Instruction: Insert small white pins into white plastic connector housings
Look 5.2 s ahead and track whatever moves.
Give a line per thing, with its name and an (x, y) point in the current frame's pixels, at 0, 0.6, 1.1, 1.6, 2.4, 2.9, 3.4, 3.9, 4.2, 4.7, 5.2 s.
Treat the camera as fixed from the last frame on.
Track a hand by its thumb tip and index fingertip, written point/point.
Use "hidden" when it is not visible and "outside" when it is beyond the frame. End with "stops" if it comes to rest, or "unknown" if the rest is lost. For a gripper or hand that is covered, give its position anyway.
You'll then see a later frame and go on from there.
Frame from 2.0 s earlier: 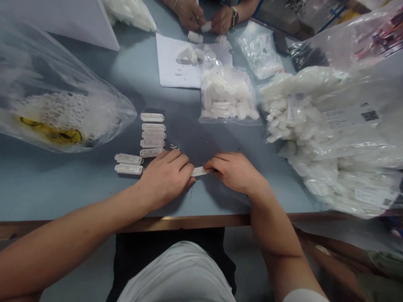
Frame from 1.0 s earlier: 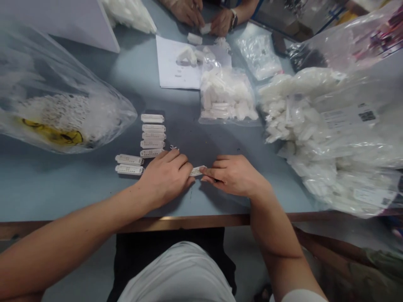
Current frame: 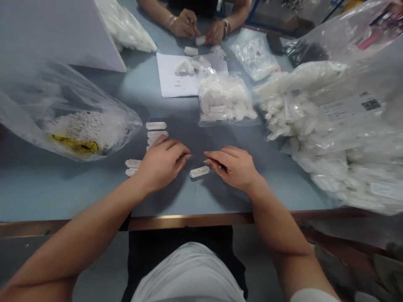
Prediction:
thin black hand tool: (222, 167) (218, 174) (213, 172) (223, 164) (217, 169) (213, 174) (220, 176) (223, 175) (217, 179) (221, 170) (221, 170)
left hand: (187, 155)/(187, 156) (202, 170)/(194, 174) (199, 167)/(194, 173) (197, 174)/(192, 165) (196, 178)/(191, 171) (197, 178)/(191, 171) (197, 177)/(192, 171) (197, 176)/(192, 170) (196, 175)/(191, 169) (175, 151)/(174, 153) (180, 157)/(181, 159)
right hand: (208, 162)/(204, 159) (203, 171)/(197, 172) (202, 171)/(200, 172) (216, 165)/(212, 167) (214, 167)/(209, 168) (212, 170)/(211, 171) (216, 171)/(209, 169) (215, 171)/(206, 169) (212, 175)/(203, 170) (216, 161)/(206, 155) (214, 161)/(204, 155)

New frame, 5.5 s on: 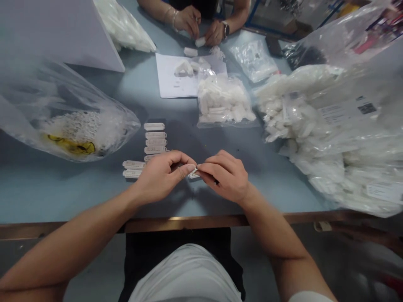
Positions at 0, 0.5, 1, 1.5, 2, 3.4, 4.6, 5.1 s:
thin black hand tool: (215, 180) (217, 177) (217, 172) (215, 178) (213, 181) (218, 156) hidden hidden
left hand: (195, 165)/(192, 168) (198, 170)/(196, 169) (194, 179)/(194, 170) stops
right hand: (202, 170)/(198, 171) (210, 170)/(205, 173) (210, 168)/(208, 173) (212, 171)/(211, 173) (212, 174)/(210, 175) (216, 154)/(213, 152) stops

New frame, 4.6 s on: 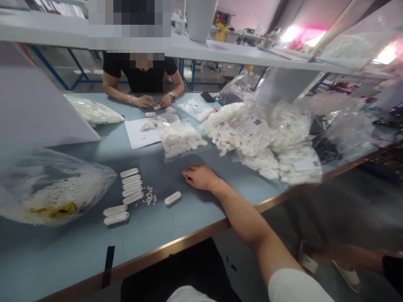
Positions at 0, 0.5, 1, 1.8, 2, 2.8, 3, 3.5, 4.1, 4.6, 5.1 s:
thin black hand tool: hidden hidden hidden (188, 184) (189, 183) (179, 194) (188, 185) (189, 190) (188, 194) (189, 196) (189, 197)
right hand: (187, 177)/(186, 178) (186, 178)/(185, 179) (186, 180)/(183, 180) (187, 179)/(180, 176) (187, 178)/(180, 176) (172, 188)/(165, 189) (180, 186)/(176, 187) (181, 193)/(177, 196) (182, 194)/(178, 196) (184, 192)/(182, 197) (186, 193)/(186, 197)

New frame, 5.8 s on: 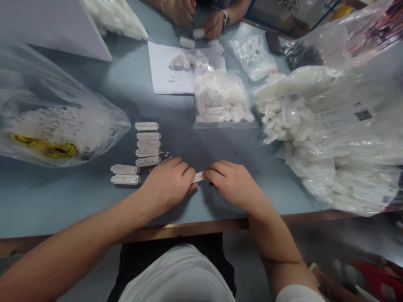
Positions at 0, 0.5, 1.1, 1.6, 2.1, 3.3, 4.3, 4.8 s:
thin black hand tool: (211, 184) (212, 186) (216, 182) (214, 179) (214, 180) (217, 164) (225, 157) (219, 165)
left hand: (195, 183)/(188, 179) (196, 183)/(188, 179) (193, 180)/(188, 174) (194, 180)/(188, 173) (193, 180)/(188, 174) (192, 179)/(189, 174) (166, 162)/(168, 166) (171, 160)/(171, 162)
right hand: (211, 177)/(206, 177) (212, 179)/(208, 180) (213, 176)/(209, 178) (210, 175)/(205, 176) (211, 176)/(205, 178) (203, 171)/(206, 170) (210, 155)/(214, 160) (205, 171)/(204, 163)

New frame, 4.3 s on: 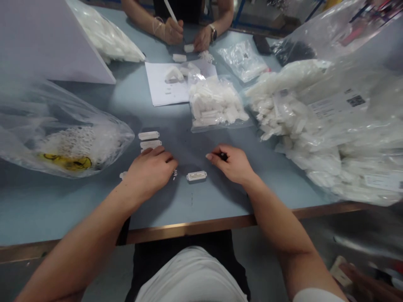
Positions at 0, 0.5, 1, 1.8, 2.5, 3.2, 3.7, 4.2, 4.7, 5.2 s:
thin black hand tool: (222, 156) (218, 164) (208, 170) stops
left hand: (168, 166)/(170, 170) (173, 164)/(173, 165) (189, 168)/(190, 170) (193, 169)/(191, 171) (192, 170)/(193, 172) (195, 173)/(195, 172) (190, 175)/(196, 170) (171, 169)/(171, 169) (173, 171)/(173, 173) (174, 168)/(177, 172)
right hand: (207, 155)/(213, 160) (204, 171)/(204, 164) (200, 176)/(199, 171) stops

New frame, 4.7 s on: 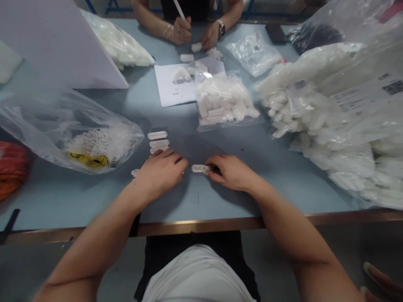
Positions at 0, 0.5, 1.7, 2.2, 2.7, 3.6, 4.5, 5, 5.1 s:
left hand: (180, 168)/(180, 171) (180, 166)/(183, 169) (200, 169)/(201, 169) (203, 170)/(203, 169) (197, 168)/(205, 164) (175, 158)/(174, 160) (193, 164)/(197, 164) (200, 166)/(201, 168) (201, 166)/(201, 167)

